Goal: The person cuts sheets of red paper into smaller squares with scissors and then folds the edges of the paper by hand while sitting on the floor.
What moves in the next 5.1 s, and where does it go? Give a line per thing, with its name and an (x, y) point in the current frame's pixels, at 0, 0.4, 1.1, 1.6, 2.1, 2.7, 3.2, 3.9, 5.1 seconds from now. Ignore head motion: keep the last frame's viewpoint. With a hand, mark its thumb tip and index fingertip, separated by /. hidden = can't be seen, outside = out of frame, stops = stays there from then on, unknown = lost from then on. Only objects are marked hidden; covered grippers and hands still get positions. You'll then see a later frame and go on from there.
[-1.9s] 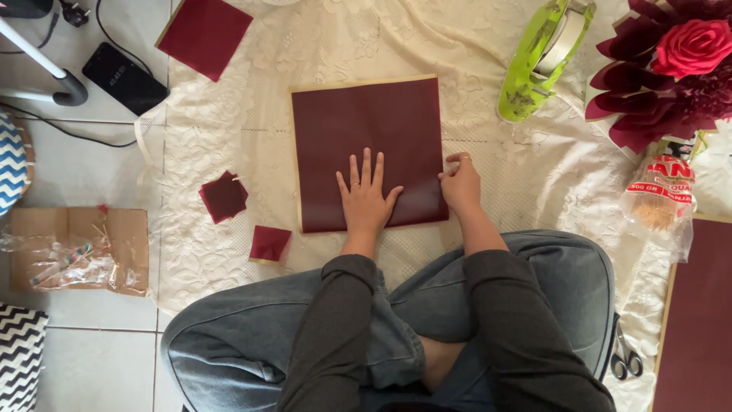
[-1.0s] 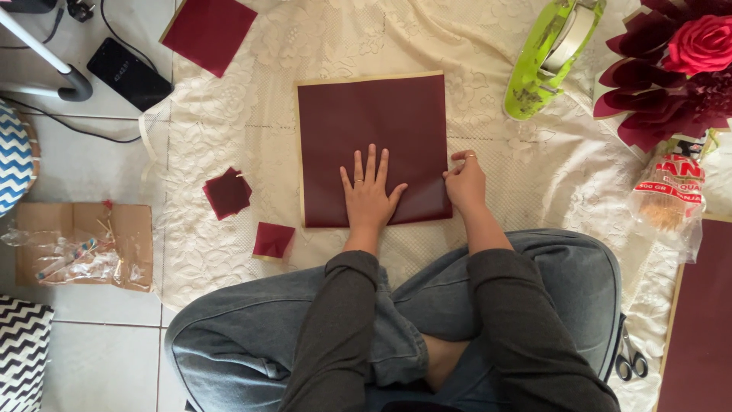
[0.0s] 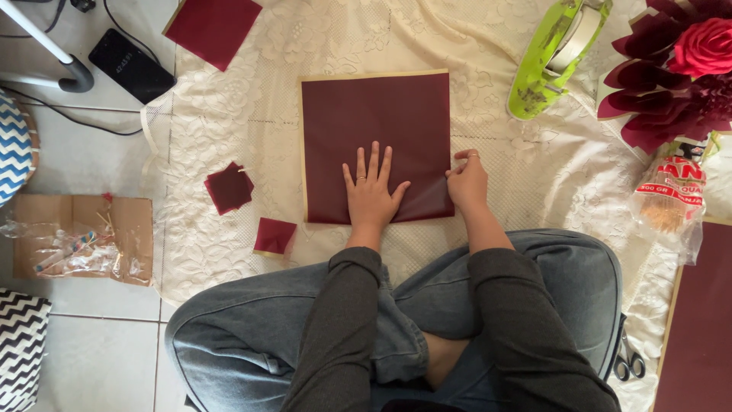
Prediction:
dark red paper sheet with gold edge: (377, 147) (378, 147) (376, 148) (378, 150) (375, 155) (377, 153) (375, 153) (375, 151) (386, 190)
left hand: (410, 183)/(390, 148) (410, 183)/(390, 147) (409, 184)/(390, 148) (399, 182)/(391, 150) (329, 187)/(310, 162) (398, 177)/(384, 147) (349, 186)/(339, 158) (349, 184)/(340, 156) (390, 211)/(390, 213)
right hand: (448, 173)/(456, 159) (449, 172)/(456, 160) (417, 164)/(435, 143) (398, 186)/(404, 158) (390, 190)/(397, 163) (395, 193)/(400, 163) (393, 189)/(398, 162) (360, 187)/(367, 158) (427, 237)/(442, 207)

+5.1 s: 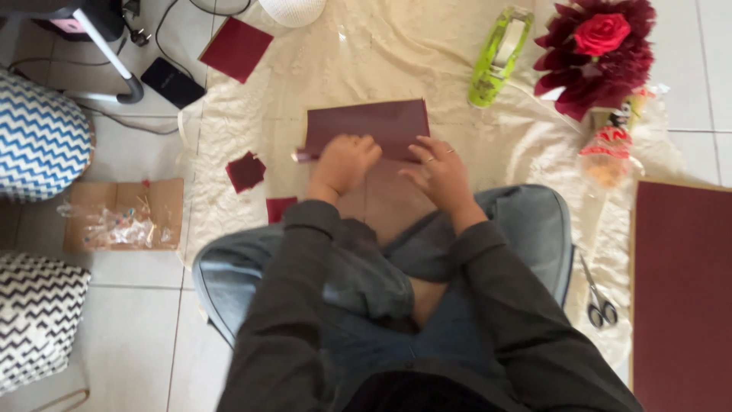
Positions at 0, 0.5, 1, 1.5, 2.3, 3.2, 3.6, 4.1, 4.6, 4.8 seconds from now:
dark red paper sheet with gold edge: (366, 137) (397, 211) (417, 257) (457, 273) (433, 247) (435, 235) (442, 242) (444, 261) (444, 256) (457, 275)
black-handled scissors: (595, 294) (595, 294) (595, 294) (595, 294) (588, 281) outside outside (498, 409) stops
left hand: (371, 156)/(370, 158) (277, 143)/(317, 152) (303, 155)/(326, 171) (395, 160)/(403, 169) (394, 123)/(407, 145) (385, 122)/(401, 140) (430, 131)/(455, 122) (473, 365)/(494, 350) (476, 315)/(477, 340) (478, 350)/(477, 342)
right hand: (401, 174)/(410, 147) (491, 269)/(490, 258) (498, 326)/(501, 320) (495, 355)/(508, 353) (591, 303)/(601, 299) outside outside outside stops

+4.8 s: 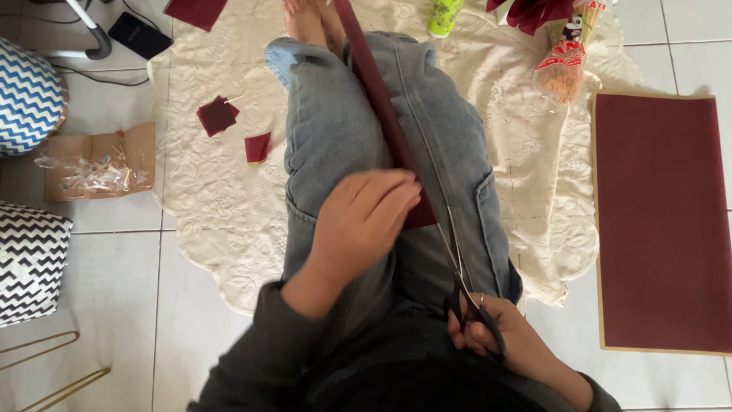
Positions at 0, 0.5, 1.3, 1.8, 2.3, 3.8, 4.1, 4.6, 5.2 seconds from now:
dark red paper sheet with gold edge: (388, 120) (385, 125) (381, 124) (376, 119) (374, 114) (371, 113) stops
black-handled scissors: (459, 280) (460, 283) (461, 279) (456, 258) (446, 225) (405, 150) (396, 139) (378, 118) (360, 94)
left hand: (414, 193)/(414, 188) (427, 218)/(408, 245) (418, 210)/(409, 240) (417, 210)/(408, 240) (408, 209)/(408, 239) (414, 214)/(407, 233) (412, 214)/(405, 235) stops
right hand: (471, 325)/(453, 332) (470, 325)/(464, 344) (464, 320)/(486, 344) (459, 290)/(484, 318) (448, 251)/(476, 279) (409, 177)/(430, 197) (399, 167)/(421, 188) (382, 144)/(406, 169) (364, 120)/(392, 146)

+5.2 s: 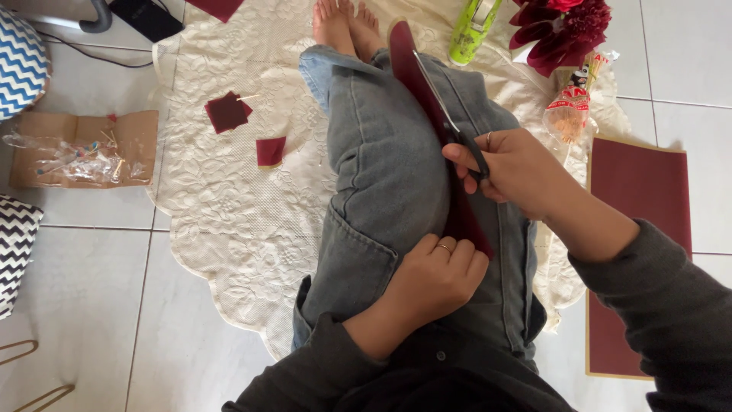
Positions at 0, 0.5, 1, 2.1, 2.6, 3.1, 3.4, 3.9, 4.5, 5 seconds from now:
dark red paper sheet with gold edge: (446, 140) (452, 144) (446, 148) (505, 113) (443, 90) (403, 134) (385, 131) (402, 118) (410, 105) (403, 100)
dark red paper sheet with gold edge: hidden hidden hidden hidden (341, 130) (280, 114) (261, 78) (258, 60) stops
black-handled scissors: (451, 126) (467, 41) (601, 214) (595, 253) stops
left hand: (479, 251)/(464, 270) (486, 249)/(461, 277) (484, 195)/(436, 158) (569, 193)/(621, 138) (424, 20)/outside (241, 80)/(214, 53) (200, 16)/(196, 7) (343, 161)/(355, 148) (353, 120)/(333, 101) (354, 117)/(337, 106)
right hand: (441, 149)/(462, 178) (444, 38)/(463, 96) (586, 216)/(592, 244) (551, 184)/(534, 130) (503, 59)/(512, 38) (450, 112)/(453, 107) (442, 120)/(443, 117) (467, 141)/(451, 125) (468, 116)/(470, 123) (463, 111)/(464, 117)

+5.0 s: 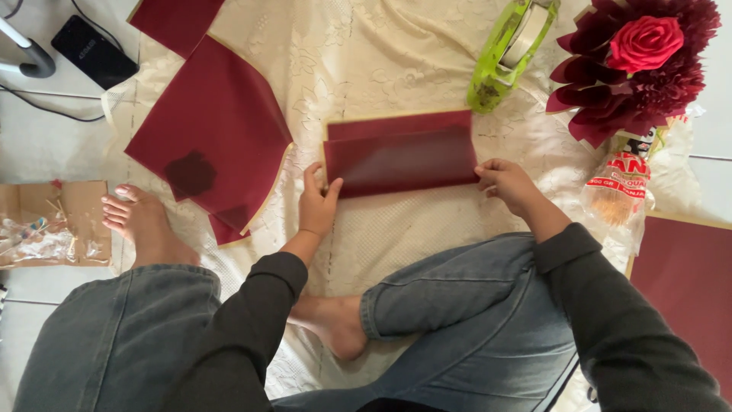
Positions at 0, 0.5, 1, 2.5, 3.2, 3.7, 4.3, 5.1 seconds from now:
dark red paper sheet with gold edge: (400, 156) (385, 166) stops
left hand: (338, 180)/(320, 164) (414, 184)/(402, 158) (418, 176)/(405, 146) (412, 176)/(393, 136) (411, 177)/(393, 137) (410, 176)/(392, 137) (401, 176)/(389, 136) (397, 164)/(383, 134)
right hand: (475, 169)/(476, 174) (457, 169)/(460, 173) (456, 172)/(462, 174) (410, 168)/(416, 136) (409, 171)/(416, 137) (410, 169)/(416, 136) (405, 166)/(416, 135) (402, 167)/(416, 136)

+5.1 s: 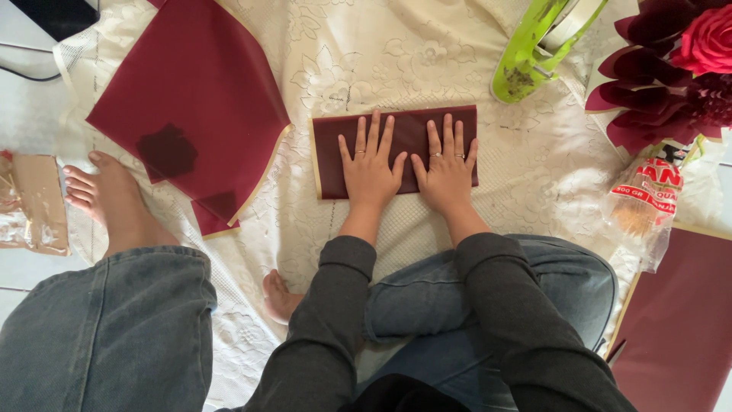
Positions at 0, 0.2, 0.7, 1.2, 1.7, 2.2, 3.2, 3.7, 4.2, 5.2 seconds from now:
dark red paper sheet with gold edge: (396, 151) (395, 151) (396, 152) (398, 152) (397, 154) (396, 153) (398, 151) (395, 152) (397, 152) (400, 278)
left hand: (406, 153)/(393, 117) (406, 152)/(393, 117) (405, 151)/(394, 116) (403, 154)/(395, 117) (392, 151)/(391, 119) (377, 144)/(361, 111) (388, 160)/(379, 123) (386, 159)/(378, 123) (402, 194)/(401, 176) (339, 219)/(344, 222)
right hand: (411, 157)/(430, 121) (411, 156)/(430, 122) (411, 155)/(430, 121) (407, 156)/(404, 127) (397, 156)/(397, 127) (396, 154)/(396, 125) (397, 156)/(397, 123) (398, 152)/(401, 119) (440, 141)/(448, 108) (470, 345)/(479, 336)

